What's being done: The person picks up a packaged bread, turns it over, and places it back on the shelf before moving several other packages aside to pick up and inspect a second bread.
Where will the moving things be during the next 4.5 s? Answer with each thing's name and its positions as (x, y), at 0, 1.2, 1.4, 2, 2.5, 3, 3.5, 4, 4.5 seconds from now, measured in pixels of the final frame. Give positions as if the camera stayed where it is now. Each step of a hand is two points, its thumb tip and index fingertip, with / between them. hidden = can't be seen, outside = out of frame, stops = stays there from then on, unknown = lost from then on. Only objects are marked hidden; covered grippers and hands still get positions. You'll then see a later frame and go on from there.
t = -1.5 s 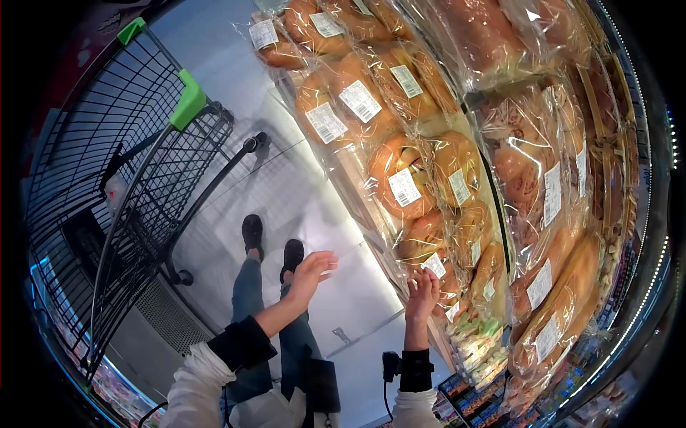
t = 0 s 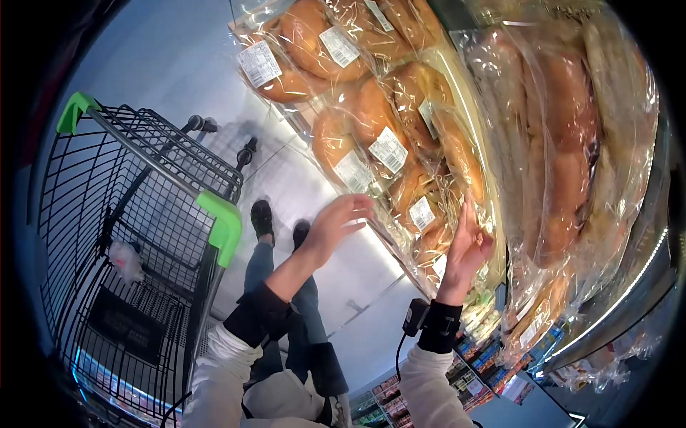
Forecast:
round bread in clear bag: (461, 155) (385, 286) (385, 290) (385, 287) (374, 300) (349, 340) (350, 356) (364, 351) (451, 292)
left hand: (350, 203)/(366, 198) (334, 264)/(361, 257) (325, 270)/(353, 260) (324, 274)/(351, 261) (311, 328)/(316, 299) (298, 343)/(295, 317) (314, 360)/(319, 339) (348, 367)/(346, 345) (387, 339)/(392, 329)
right hand: (489, 229)/(477, 201) (429, 389)/(426, 383) (453, 341)/(419, 320) (457, 316)/(434, 297) (442, 318)/(411, 304) (402, 330)/(378, 326) (394, 374)/(375, 356) (405, 366)/(385, 353) (464, 329)/(465, 315)

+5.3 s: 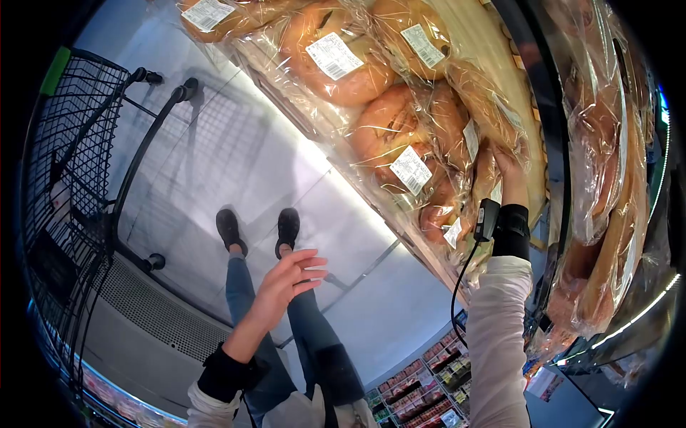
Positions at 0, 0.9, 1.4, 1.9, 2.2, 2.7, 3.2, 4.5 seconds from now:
left hand: (297, 265)/(315, 252) (289, 276)/(307, 260) (202, 293)/(224, 271) (85, 273)/(94, 253) (67, 187)/(77, 170) (92, 38)/(108, 25) (98, 49)/(112, 40) (127, 9)/(151, 6)
right hand: (509, 143)/(501, 134) (463, 120)/(464, 100) (315, 186)/(314, 152) (143, 141)/(134, 106) (193, 33)/(201, 10) outside outside (161, 53)/(162, 55)

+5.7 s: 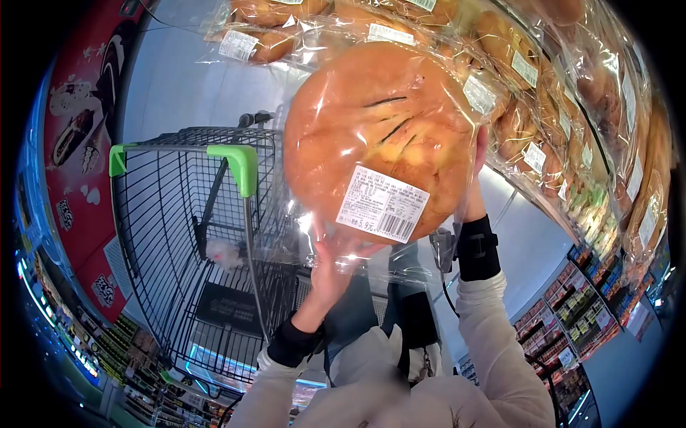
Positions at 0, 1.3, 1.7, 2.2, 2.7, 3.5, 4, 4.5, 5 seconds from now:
round bread in clear bag: (378, 142) (374, 191) (396, 170) (410, 174) (510, 183) (545, 101) (544, 103) stops
left hand: (315, 239)/(322, 200) (275, 216)/(302, 184) (301, 206)/(336, 182) (343, 230)/(360, 187) (478, 212)/(477, 168) (470, 177)/(477, 172) (474, 190)/(481, 184) (489, 172)/(483, 162) (516, 109)/(512, 110)
right hand: (486, 127)/(445, 107) (523, 250)/(459, 206) (521, 195)/(496, 166) (480, 208)/(452, 187) (553, 214)/(541, 193) (581, 121)/(570, 113) (572, 127)/(568, 120) (570, 144)/(570, 139) (560, 150)/(555, 143)

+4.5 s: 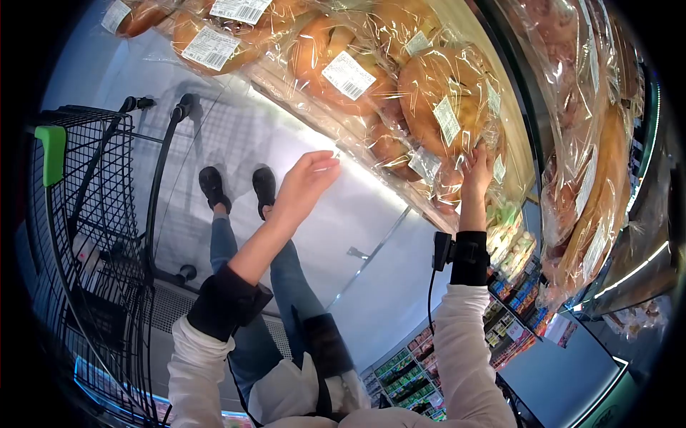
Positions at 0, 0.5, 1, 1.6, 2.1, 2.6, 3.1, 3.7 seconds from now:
round bread in clear bag: (444, 98) (446, 95) (441, 93) (439, 66) (439, 66) (439, 66) (439, 66) hidden
round bread in clear bag: outside outside outside outside outside outside (214, 63) (201, 77)
left hand: (335, 168)/(333, 156) (396, 88)/(394, 93) (369, 110)/(363, 105) (185, 126)/(188, 119) (160, 116)/(166, 109) (166, 87)/(179, 81) (133, 71)/(171, 54) (128, 113)/(158, 94)
right hand: (477, 148)/(478, 144) (461, 154)/(457, 147) (467, 173)/(473, 169) outside outside outside (372, 156)/(345, 94) (375, 196)/(330, 121)

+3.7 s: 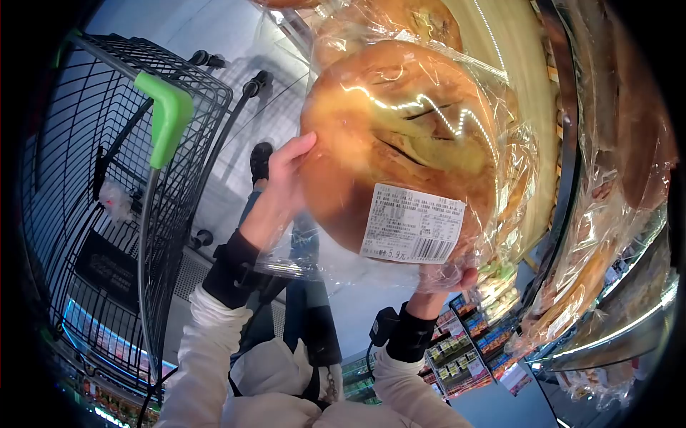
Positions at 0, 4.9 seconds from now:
round bread in clear bag: (398, 150) (302, 207)
left hand: (303, 132)/(340, 130) (225, 223)/(260, 184)
right hand: (478, 279)/(472, 233) (414, 272)/(371, 243)

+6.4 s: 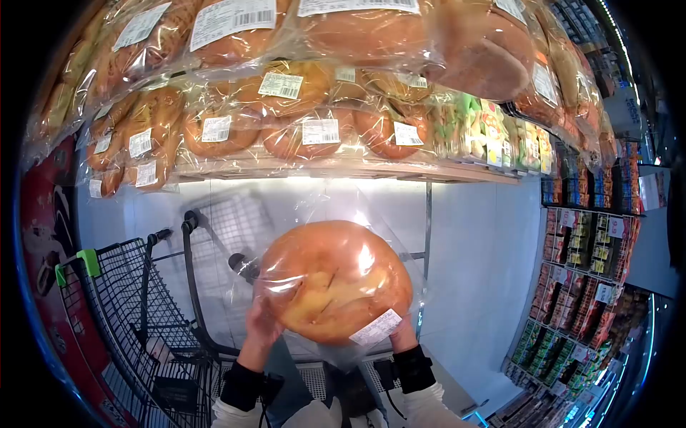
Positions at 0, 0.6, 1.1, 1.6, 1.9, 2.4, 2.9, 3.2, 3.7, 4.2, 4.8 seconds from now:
round bread in clear bag: (282, 88) (282, 88) (282, 88) (282, 88) (282, 88) (282, 88) (282, 88) (282, 88) (282, 88) (277, 82) (210, 44)
round bread in clear bag: (336, 281) (401, 279) (402, 286) (405, 286) hidden hidden hidden (270, 267) (163, 258) (170, 260) (170, 248)
left hand: (255, 304)/(268, 274) (333, 274)/(360, 267) (389, 263)/(385, 247) (382, 253)/(380, 242) (371, 250)/(378, 240) (322, 268)/(342, 251) (240, 291)/(261, 267) (200, 310)/(217, 281) (139, 299)/(147, 271) (149, 300)/(159, 270) (154, 294)/(166, 267)
right hand: (408, 318)/(381, 290) (442, 317)/(422, 292) (443, 319)/(424, 304) (446, 313)/(425, 304) unknown

